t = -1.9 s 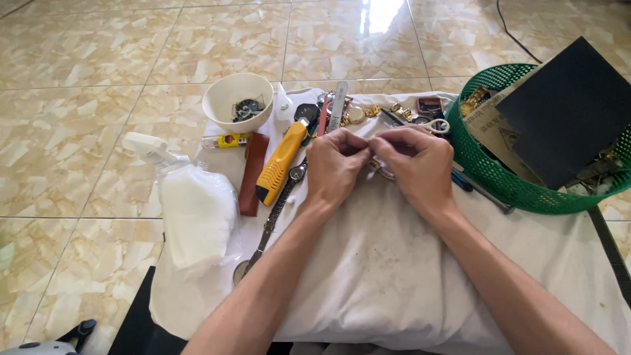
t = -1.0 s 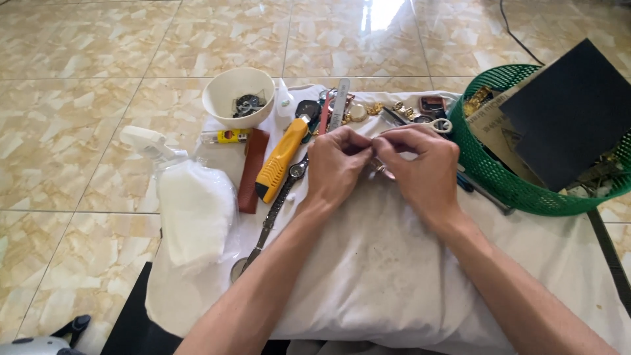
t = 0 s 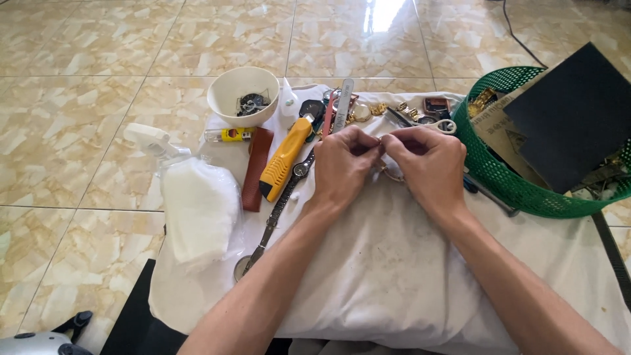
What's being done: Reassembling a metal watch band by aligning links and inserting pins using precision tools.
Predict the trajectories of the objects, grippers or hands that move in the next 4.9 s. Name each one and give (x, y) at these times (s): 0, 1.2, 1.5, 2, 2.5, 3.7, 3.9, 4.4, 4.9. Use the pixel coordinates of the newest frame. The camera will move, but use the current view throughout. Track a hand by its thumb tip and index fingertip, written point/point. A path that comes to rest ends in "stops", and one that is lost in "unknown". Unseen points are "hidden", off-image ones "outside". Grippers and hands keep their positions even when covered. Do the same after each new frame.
left hand: (380, 153)/(382, 143) (387, 147)/(376, 131) (390, 146)/(382, 133) (391, 152)/(390, 139) stops
right hand: (389, 141)/(390, 135) (405, 137)/(410, 128) (407, 132)/(413, 121) (401, 134)/(412, 123) (400, 139)/(407, 129) (406, 133)/(406, 127) (396, 137)/(400, 134) (395, 140)/(395, 140) (403, 140)/(401, 131)

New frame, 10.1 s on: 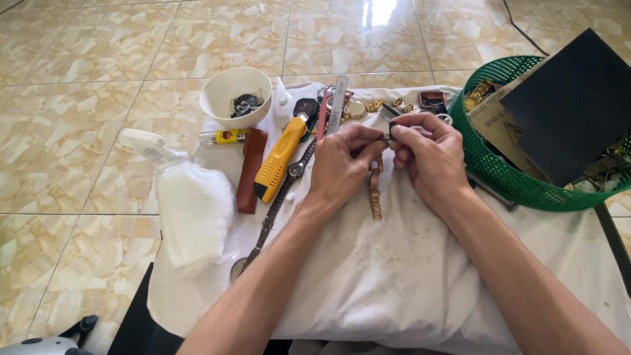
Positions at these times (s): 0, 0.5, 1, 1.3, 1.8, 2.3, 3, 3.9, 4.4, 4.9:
right hand: (395, 128)/(395, 121) (394, 129)/(395, 119) (392, 135)/(394, 124) (392, 131)/(394, 122) (397, 126)/(398, 120) (393, 128)/(395, 120) (390, 133)/(391, 123) (390, 131)/(388, 121) (385, 142)/(386, 123) (385, 141)/(390, 123)

